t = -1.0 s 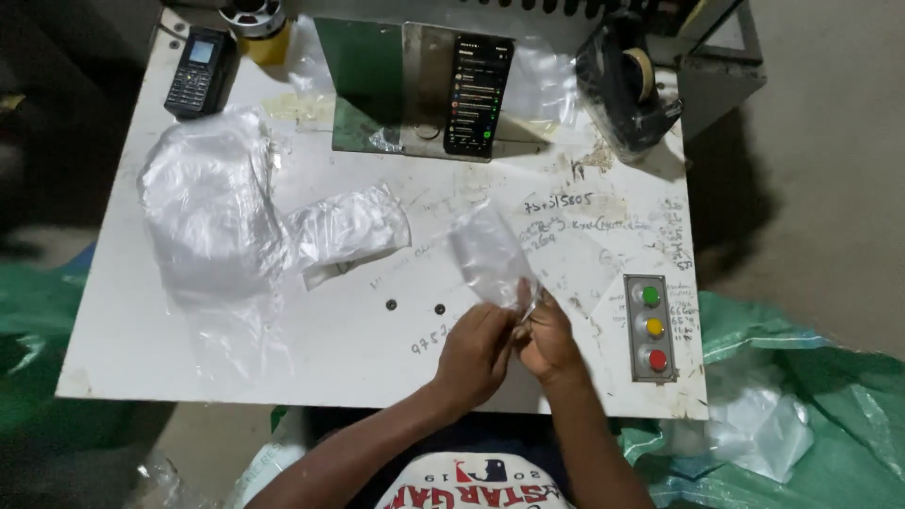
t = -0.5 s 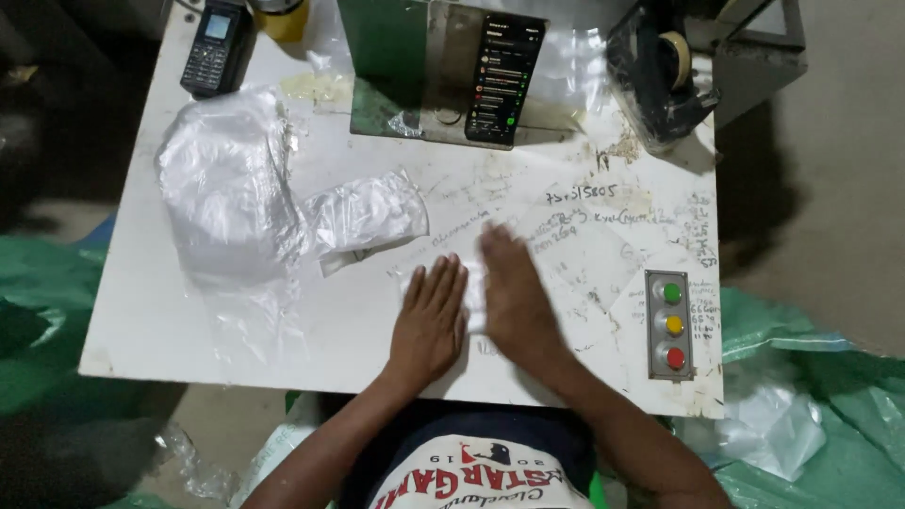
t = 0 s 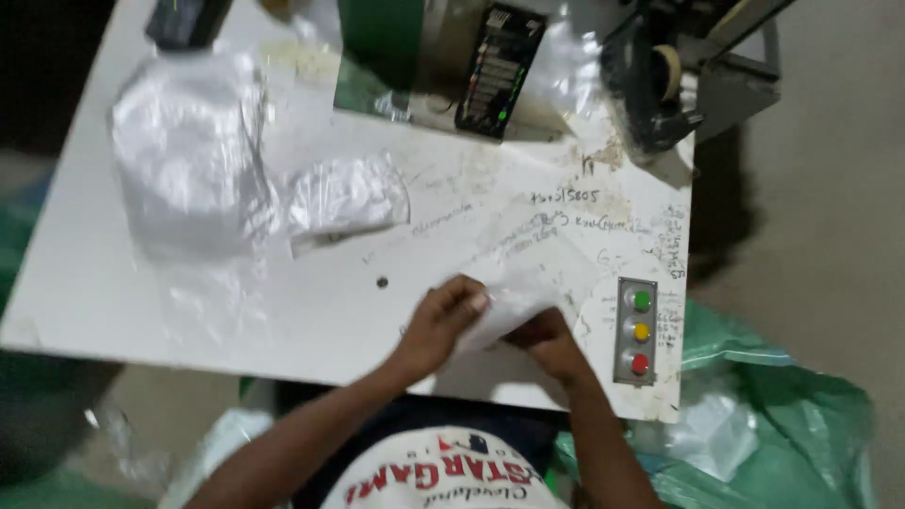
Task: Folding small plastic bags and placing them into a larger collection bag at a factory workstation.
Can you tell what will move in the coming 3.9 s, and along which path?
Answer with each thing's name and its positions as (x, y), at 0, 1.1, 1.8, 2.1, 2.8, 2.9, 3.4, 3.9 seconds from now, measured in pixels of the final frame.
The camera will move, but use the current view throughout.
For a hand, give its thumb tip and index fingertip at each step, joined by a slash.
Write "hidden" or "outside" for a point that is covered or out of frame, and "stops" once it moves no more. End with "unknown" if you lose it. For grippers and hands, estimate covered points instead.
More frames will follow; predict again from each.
small folded plastic bag packet: (506, 304) (444, 358) (449, 289) (441, 276) (497, 205) (507, 199) stops
folded bundle of plastic bags: (348, 199) (348, 199) (348, 199) (348, 199) (365, 196) (445, 238) (415, 196) (415, 196)
wide stack of flat translucent plastic bags: (566, 68) (566, 68) (566, 68) (566, 68) (566, 68) (566, 68) (566, 68) (465, 5)
left hand: (479, 297)/(486, 297) (452, 332)/(442, 340) (442, 304)/(441, 286) (463, 306)/(472, 300) (379, 238)/(381, 223) (404, 243)/(409, 242) (338, 35)/(336, 59) outside
right hand: (494, 332)/(501, 311) (501, 326)/(491, 319) (698, 150)/(709, 172) (527, 257)/(518, 268) (498, 248)/(519, 206) (456, 272)/(470, 237) (577, 129)/(604, 130) (551, 76)/(572, 71)

